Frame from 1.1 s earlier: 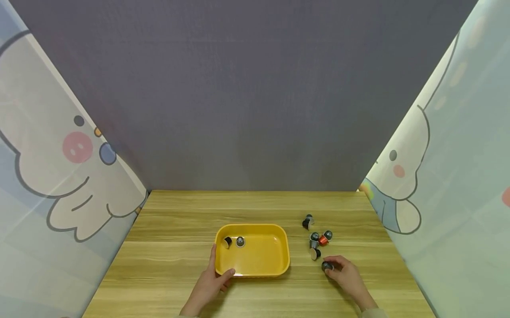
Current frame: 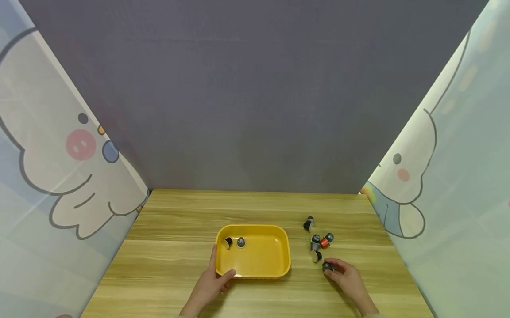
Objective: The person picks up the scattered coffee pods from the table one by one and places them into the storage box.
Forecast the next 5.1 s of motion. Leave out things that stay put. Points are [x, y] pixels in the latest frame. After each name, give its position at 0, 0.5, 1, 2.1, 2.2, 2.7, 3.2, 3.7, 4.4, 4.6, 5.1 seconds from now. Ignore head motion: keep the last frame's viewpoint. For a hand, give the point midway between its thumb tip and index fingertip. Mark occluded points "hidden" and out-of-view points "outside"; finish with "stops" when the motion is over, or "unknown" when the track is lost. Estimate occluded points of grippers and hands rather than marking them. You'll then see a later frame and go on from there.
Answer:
black coffee pod: [328, 268] [326, 265] [326, 261] [316, 254] [314, 254] [307, 247] [304, 246] [299, 244] [290, 240] [287, 239] [280, 236]
right hand: [327, 272] [326, 269] [326, 264] [315, 259] [314, 259] [306, 252] [303, 251] [298, 249] [289, 245] [286, 244] [278, 241]

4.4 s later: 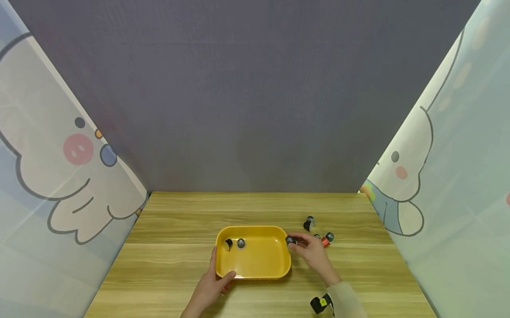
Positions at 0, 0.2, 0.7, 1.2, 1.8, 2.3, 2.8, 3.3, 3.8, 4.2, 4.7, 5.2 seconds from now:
black coffee pod: [290, 240] [287, 240] [280, 237] [271, 231] [263, 230] [255, 230] [250, 233] [248, 232] [248, 233] [256, 242] stops
right hand: [289, 246] [286, 245] [279, 242] [269, 236] [257, 234] [249, 233] [245, 239] [242, 238] [242, 239] [243, 238] [244, 237] [251, 232]

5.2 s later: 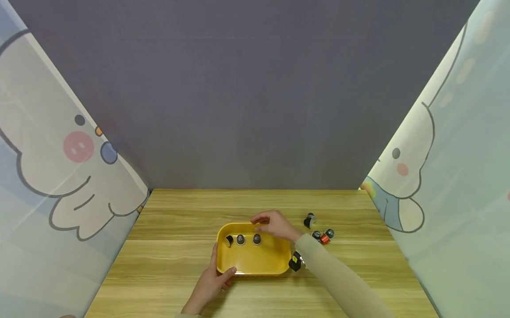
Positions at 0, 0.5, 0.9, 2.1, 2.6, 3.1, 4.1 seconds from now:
right hand: [251, 230] [264, 227] [277, 227] [323, 229] [332, 231] [331, 235] [332, 236]

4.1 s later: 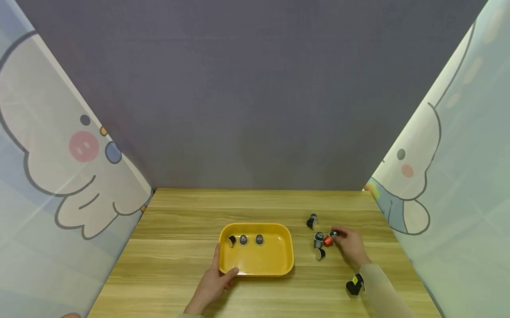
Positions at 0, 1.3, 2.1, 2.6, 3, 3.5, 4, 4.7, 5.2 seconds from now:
black coffee pod: [334, 235] [337, 233] [334, 225] [329, 222] [323, 221] [311, 224] [295, 226] [277, 228] [270, 229]
right hand: [335, 237] [341, 234] [336, 225] [330, 223] [324, 223] [311, 226] [294, 228] [274, 232] [266, 233]

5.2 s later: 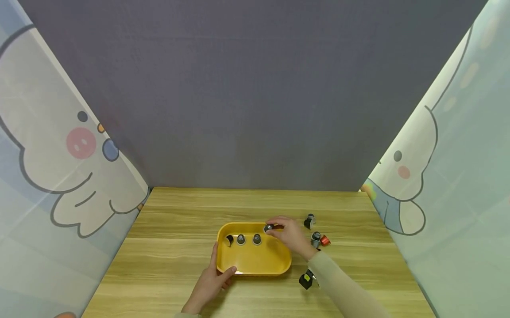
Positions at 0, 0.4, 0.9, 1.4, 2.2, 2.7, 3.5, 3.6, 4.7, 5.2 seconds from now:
black coffee pod: [269, 229] [263, 225] [255, 218] [247, 221] [240, 236] [237, 237] [231, 252] stops
right hand: [264, 233] [258, 229] [250, 222] [240, 225] [233, 241] [230, 243] [229, 246] [230, 246] [258, 239] [281, 239]

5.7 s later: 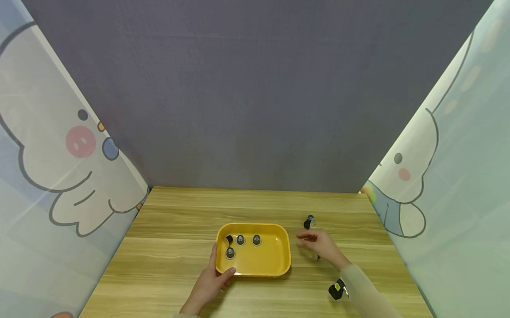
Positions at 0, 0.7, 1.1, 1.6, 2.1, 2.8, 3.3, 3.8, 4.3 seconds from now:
right hand: [299, 244] [315, 252] [315, 256] [315, 261] [316, 264] [316, 262] [318, 261] [316, 259] [314, 255]

